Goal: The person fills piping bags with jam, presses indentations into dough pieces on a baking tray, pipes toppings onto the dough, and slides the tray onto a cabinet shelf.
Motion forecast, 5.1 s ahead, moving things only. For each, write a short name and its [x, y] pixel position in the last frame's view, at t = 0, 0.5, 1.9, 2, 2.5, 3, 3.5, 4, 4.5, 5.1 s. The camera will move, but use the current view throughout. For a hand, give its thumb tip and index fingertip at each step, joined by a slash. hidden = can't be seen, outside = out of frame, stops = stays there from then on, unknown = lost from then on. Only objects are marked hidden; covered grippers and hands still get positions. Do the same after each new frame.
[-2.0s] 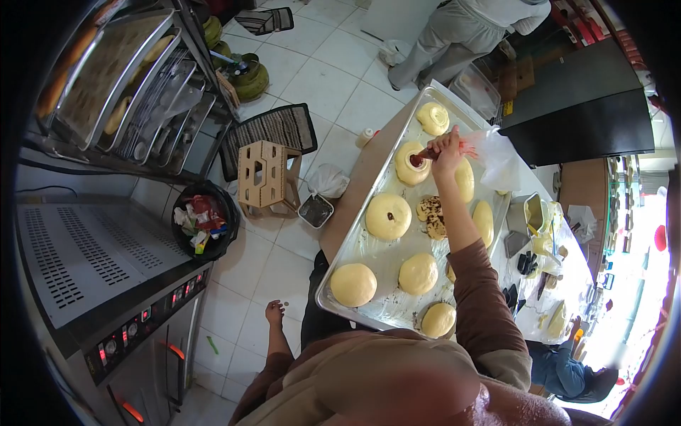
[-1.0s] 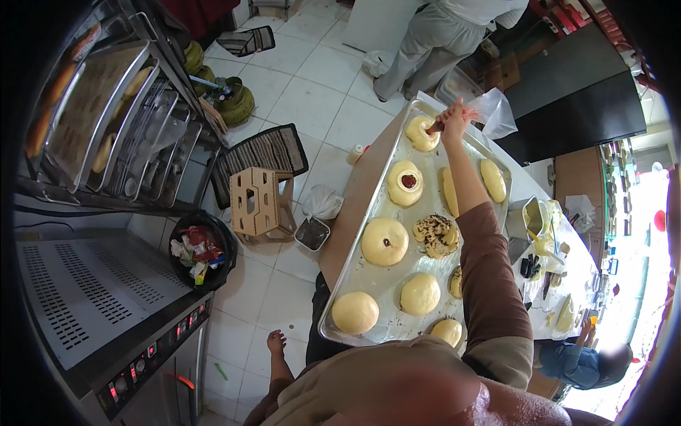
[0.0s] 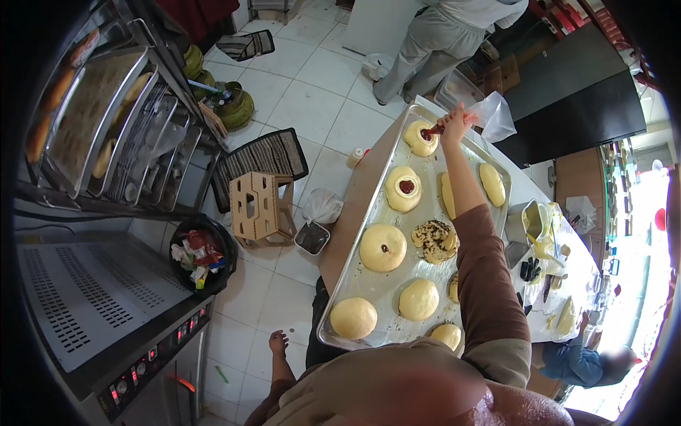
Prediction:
clear piping bag of red jam: [465, 120] [463, 122] [476, 134] [472, 132] [472, 134] [472, 136] [593, 235] [580, 346] [564, 315] [559, 289]
left hand: [278, 330]/[282, 330] [279, 328]/[281, 328] [273, 325]/[275, 324] [273, 325]/[275, 324] [277, 323]/[280, 322] [277, 322]/[280, 321] [299, 317]/[301, 316] [345, 350]/[345, 347] [352, 350]/[351, 346] [356, 366]/[354, 363]
right hand: [462, 102]/[458, 117] [457, 105]/[454, 123] [476, 115]/[464, 130] [470, 111]/[461, 128] [474, 116]/[463, 128] [473, 124]/[464, 118] [577, 226]/[575, 229] [586, 341]/[585, 336] [557, 311]/[557, 309] [556, 287]/[554, 283]

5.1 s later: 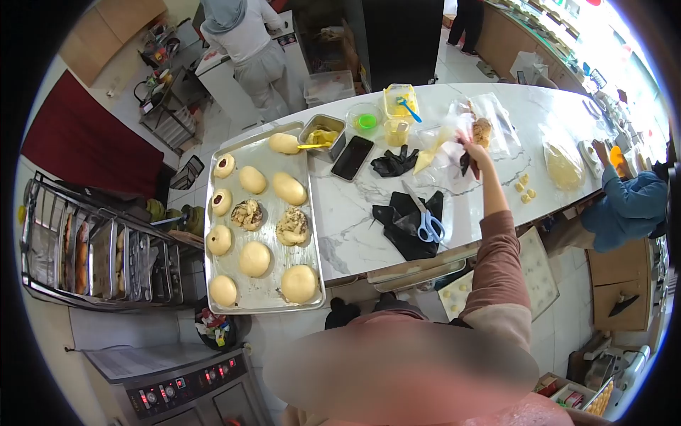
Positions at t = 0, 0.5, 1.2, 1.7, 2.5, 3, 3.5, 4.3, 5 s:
clear piping bag of red jam: [464, 144] [479, 147] [455, 160] stops
metal baking tray of dough buns: [261, 218] [261, 218] [261, 218] [264, 225] [257, 263] [263, 276] [267, 285] [261, 304] [240, 363]
left hand: [313, 351]/[316, 349] [305, 350]/[309, 349] [280, 356]/[285, 355] [200, 290]/[220, 289] [198, 309]/[215, 305] [210, 325]/[227, 324] [226, 338]/[239, 335] [223, 358]/[236, 353] [237, 420]/[244, 417]
right hand: [461, 145]/[460, 145] [463, 141]/[461, 142] [334, 230]/[329, 221] [312, 237]/[316, 225] [326, 287]/[326, 293] [328, 278]/[326, 283] [324, 287]/[328, 288] [321, 296]/[326, 299] [274, 339]/[286, 340]

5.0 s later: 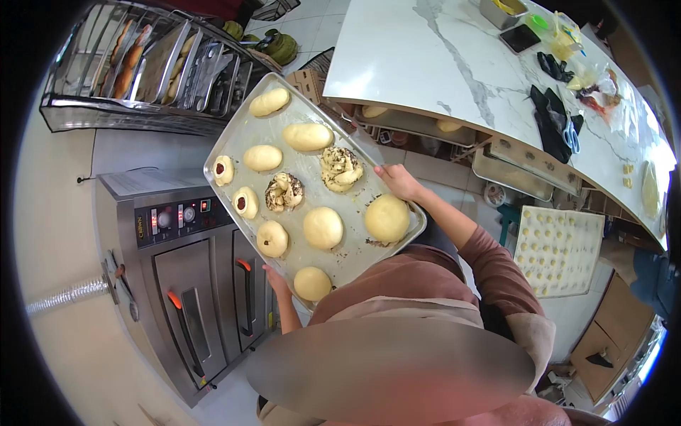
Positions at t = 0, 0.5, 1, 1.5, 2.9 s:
metal baking tray of dough buns: [303, 192] [254, 163] [271, 169] [282, 209] [383, 201]
left hand: [263, 266]/[270, 263] [228, 235]/[243, 229] [236, 226]/[247, 237] [241, 249]/[249, 260] [328, 214]/[327, 224]
right hand: [376, 168]/[385, 178] [331, 148]/[344, 158] [343, 184]/[351, 194] [357, 236]/[363, 244] [425, 258]/[424, 261]

